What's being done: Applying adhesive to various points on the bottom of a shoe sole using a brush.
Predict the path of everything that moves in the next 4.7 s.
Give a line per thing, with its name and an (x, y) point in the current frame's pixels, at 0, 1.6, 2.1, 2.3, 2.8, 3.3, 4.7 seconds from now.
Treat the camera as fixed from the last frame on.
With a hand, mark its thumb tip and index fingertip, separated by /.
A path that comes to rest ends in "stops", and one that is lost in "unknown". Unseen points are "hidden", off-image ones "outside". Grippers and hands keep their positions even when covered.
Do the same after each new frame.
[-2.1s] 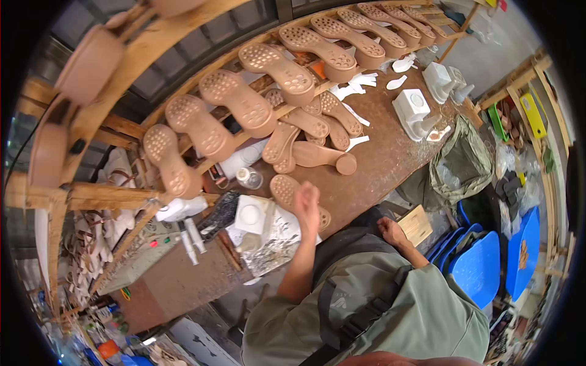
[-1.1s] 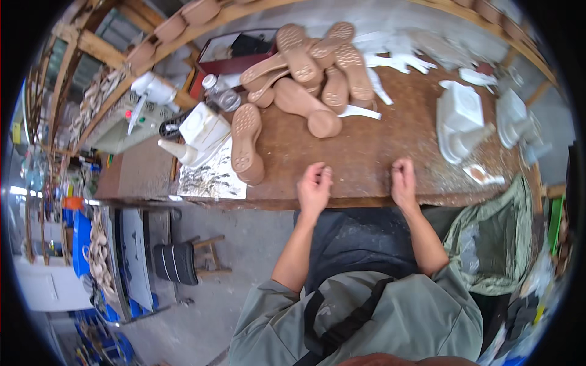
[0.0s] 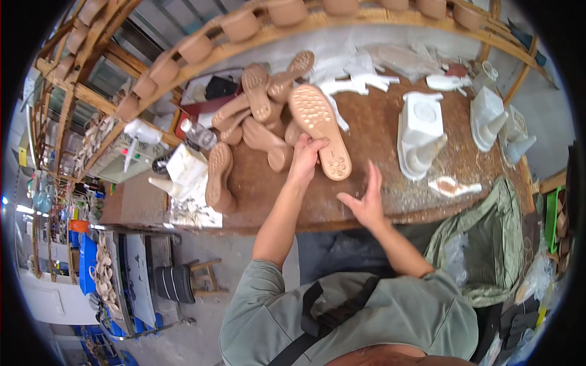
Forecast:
tan heeled shoe sole: (322, 131) (352, 162) stops
translucent cone-shaped cap: (427, 154) (427, 154) (427, 154) (426, 150) (447, 154) (461, 153) (461, 153)
yellow-green glue brush: hidden hidden hidden hidden hidden (423, 163) (465, 177)
right hand: (342, 193)/(372, 163) (435, 329)/outside (467, 194)/(486, 177) (413, 155)/(434, 150) (440, 150)/(443, 156) (440, 170)/(454, 168) (465, 180)/(464, 176)

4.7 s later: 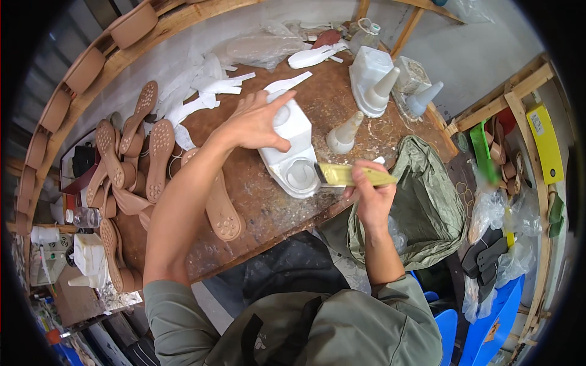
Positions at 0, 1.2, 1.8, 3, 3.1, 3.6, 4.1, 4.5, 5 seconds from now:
tan heeled shoe sole: (218, 201) (218, 201) (218, 201) (205, 300) (207, 305) (218, 309) (220, 282) (206, 228) (220, 226)
yellow-green glue brush: (353, 175) (385, 164) (336, 185) (294, 170) (294, 170) (294, 170) (294, 170) (294, 170) (290, 164)
left hand: (280, 151)/(292, 96) (275, 158)/(275, 106) (223, 174)/(202, 145) (156, 331)/(141, 263) (160, 340)/(140, 264) (150, 330)/(144, 278) (194, 327)/(180, 243) (229, 255)/(164, 232) (249, 252)/(205, 217)
right hand: (356, 172)/(354, 166) (398, 155)/(389, 144) (329, 180)/(329, 176) (291, 316)/(280, 271) (297, 318)/(284, 271) (306, 315)/(295, 267) (292, 300)/(264, 253) (294, 202)/(309, 191) (286, 167)/(302, 156)

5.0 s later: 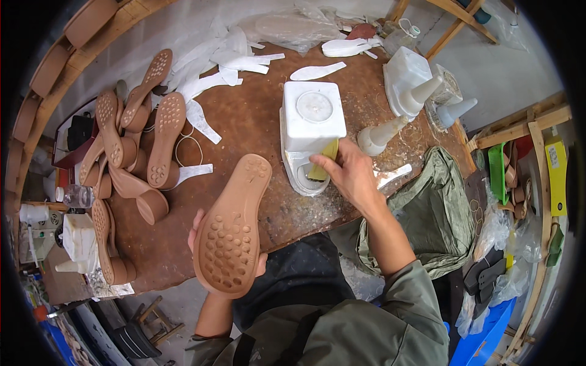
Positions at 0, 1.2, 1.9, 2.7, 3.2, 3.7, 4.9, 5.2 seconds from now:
tan heeled shoe sole: (234, 224) (246, 231) (259, 240) (254, 237) (255, 237) (258, 237) (276, 304) (277, 307)
yellow-green glue brush: (323, 161) (349, 177) (336, 182) (341, 178) (337, 182) (337, 178) (344, 321) (336, 342)
left hand: (267, 257)/(218, 213) (276, 267)/(242, 222) (283, 272)/(263, 233) (285, 278)/(249, 233) (286, 269)/(244, 237) (287, 270)/(248, 243) outside/(296, 318) outside/(296, 319)
right hand: (317, 164)/(335, 153) (344, 182)/(339, 177) (335, 183)/(336, 176) (343, 174)/(339, 170) (334, 182)/(333, 177) (339, 175)/(336, 173) (351, 302)/(350, 284) (340, 332)/(342, 318)

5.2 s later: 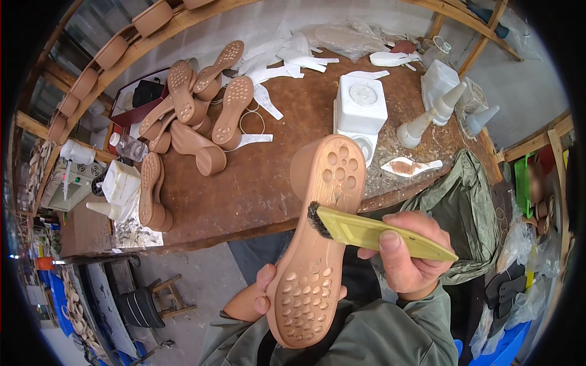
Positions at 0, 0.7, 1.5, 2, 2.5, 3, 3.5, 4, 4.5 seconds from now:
tan heeled shoe sole: (318, 242) (318, 231) (276, 224) (268, 192) (289, 166) (299, 168) (306, 172) (309, 181) (315, 203)
yellow-green glue brush: (380, 234) (347, 275) (446, 206) (345, 200) (385, 156) (373, 160) (372, 171) (328, 230) (329, 272)
left hand: (259, 295)/(331, 263) (254, 263)/(331, 239) (302, 285)/(268, 215) (307, 231)/(272, 180) (311, 208)/(250, 174) (320, 213)/(271, 178) (329, 219)/(288, 181) (295, 273)/(267, 214) (232, 268)/(250, 220)
right hand: (382, 237)/(383, 220) (344, 278)/(357, 261) (456, 181)/(455, 157) (345, 212)/(341, 182) (385, 156)/(382, 153) (371, 161)/(372, 156) (375, 163)/(370, 166) (329, 233)/(333, 216) (327, 273)/(332, 257)

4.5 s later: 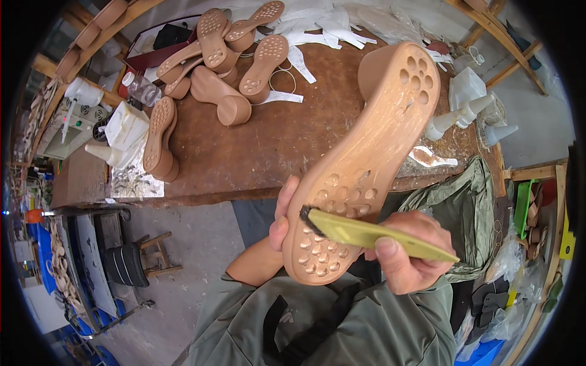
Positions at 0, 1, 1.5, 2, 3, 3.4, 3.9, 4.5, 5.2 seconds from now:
tan heeled shoe sole: (364, 165) (366, 203) (369, 230) (368, 247) (335, 206) (338, 206) (337, 206) (336, 197) (340, 218)
yellow-green glue brush: (377, 236) (364, 283) (369, 294) (378, 291) (381, 176) (372, 213) (379, 256) (376, 215) (386, 196)
left hand: (258, 224)/(291, 172) (350, 275)/(303, 199) (345, 296)/(339, 200) (334, 310)/(362, 211) (266, 173)/(334, 144) (262, 169)/(354, 146) (267, 170)/(356, 148) (289, 153)/(331, 139) (346, 177)/(339, 139)
right hand: (375, 237)/(383, 220) (361, 287)/(369, 273) (370, 296)/(371, 282) (397, 296)/(382, 282) (382, 179)/(387, 165) (370, 220)/(377, 201) (379, 255)/(381, 240) (375, 239)/(331, 235) (369, 228)/(322, 231)

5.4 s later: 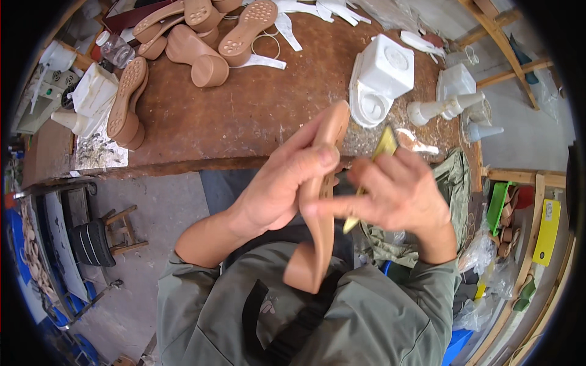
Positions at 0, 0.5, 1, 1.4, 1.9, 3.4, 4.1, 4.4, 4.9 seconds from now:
tan heeled shoe sole: (319, 197) (307, 172) (315, 144) (320, 138) (355, 139) (326, 139) (348, 196) (351, 209) (350, 214)
yellow-green glue brush: (375, 167) (403, 127) (385, 124) (394, 126) (407, 121) (364, 267) (362, 286) (369, 285) (390, 268)
left hand: (325, 154)/(335, 122) (288, 178)/(315, 177) (302, 141)/(320, 144) (307, 137)/(322, 139) (331, 151)/(349, 154) (287, 135)/(326, 122) (326, 167)/(351, 178) (339, 179)/(357, 190) (346, 185)/(364, 198)
right hand: (363, 195)/(314, 197) (403, 124)/(401, 118) (382, 123)/(383, 119) (394, 119)/(390, 122) (402, 122)/(403, 112) (362, 267)/(372, 257) (362, 283)/(362, 275) (366, 285)/(365, 278) (383, 269)/(375, 261)

